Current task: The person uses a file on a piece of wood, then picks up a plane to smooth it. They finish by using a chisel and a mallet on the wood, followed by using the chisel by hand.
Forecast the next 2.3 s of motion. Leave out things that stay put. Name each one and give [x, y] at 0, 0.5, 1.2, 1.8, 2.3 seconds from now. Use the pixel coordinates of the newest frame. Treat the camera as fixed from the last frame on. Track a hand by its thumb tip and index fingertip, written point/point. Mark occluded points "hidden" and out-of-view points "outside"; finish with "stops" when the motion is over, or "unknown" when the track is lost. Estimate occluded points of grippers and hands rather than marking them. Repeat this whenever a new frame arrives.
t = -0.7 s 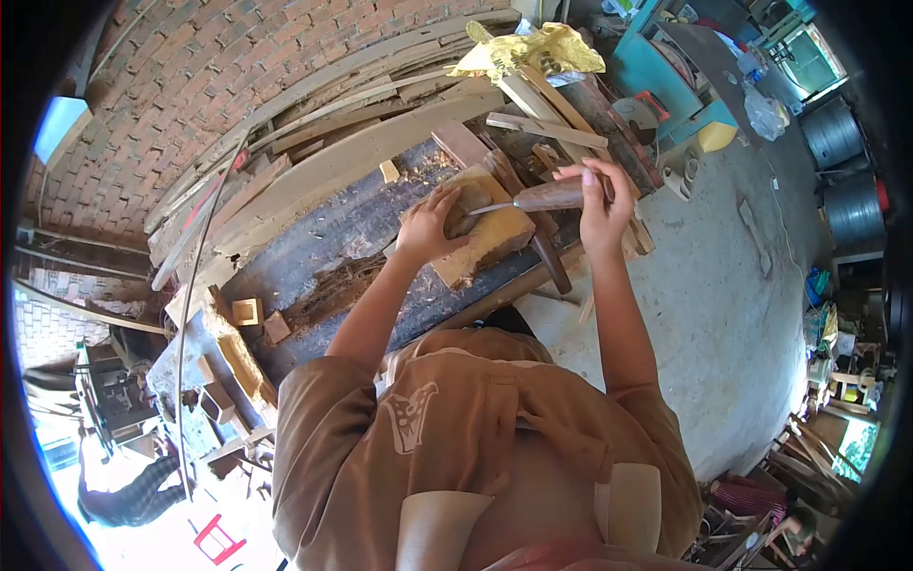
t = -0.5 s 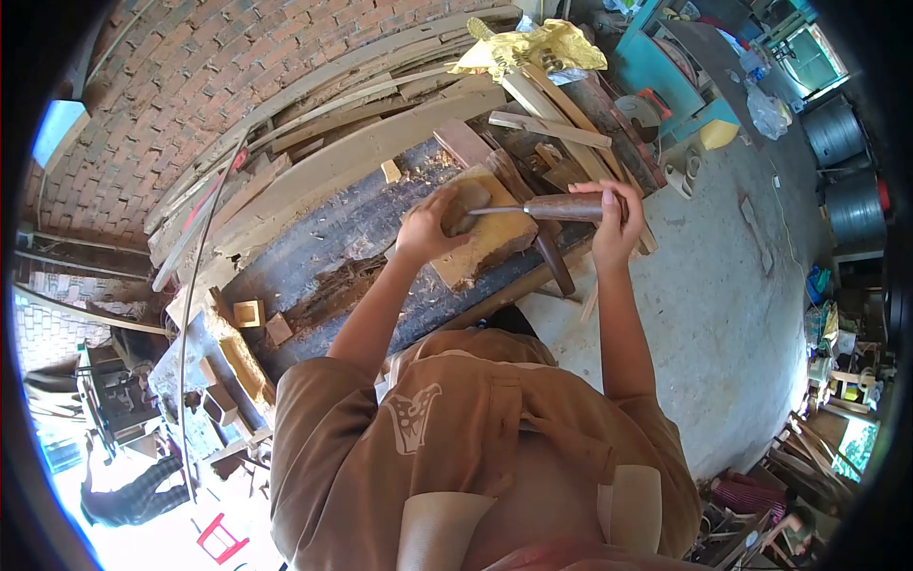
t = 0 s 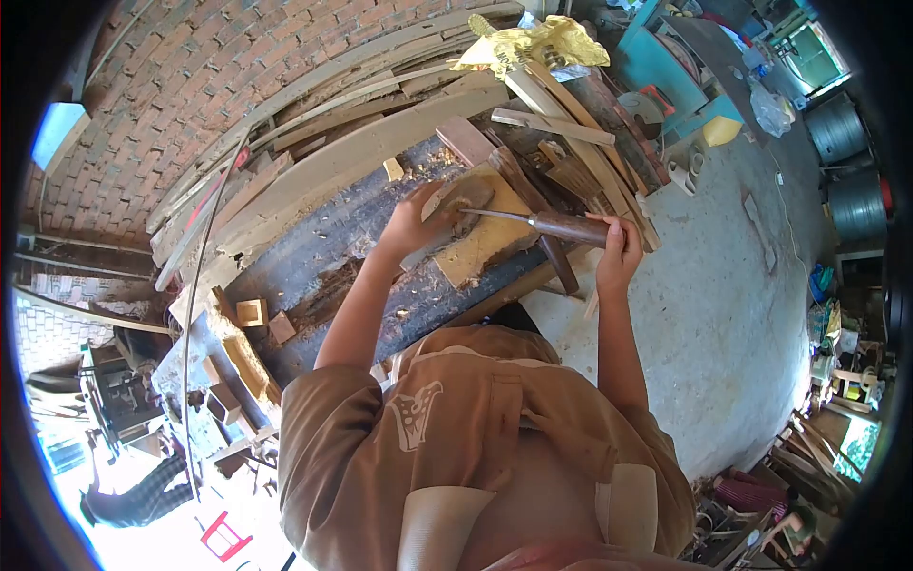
left hand: [447, 215]/[441, 182] [439, 214]/[438, 206] [404, 191]/[397, 203] [460, 259]/[431, 223] [492, 250]/[467, 207]
right hand: [616, 222]/[604, 219] [612, 231]/[602, 227] [611, 234]/[602, 230] [643, 199]/[632, 195] [615, 171]/[602, 176]

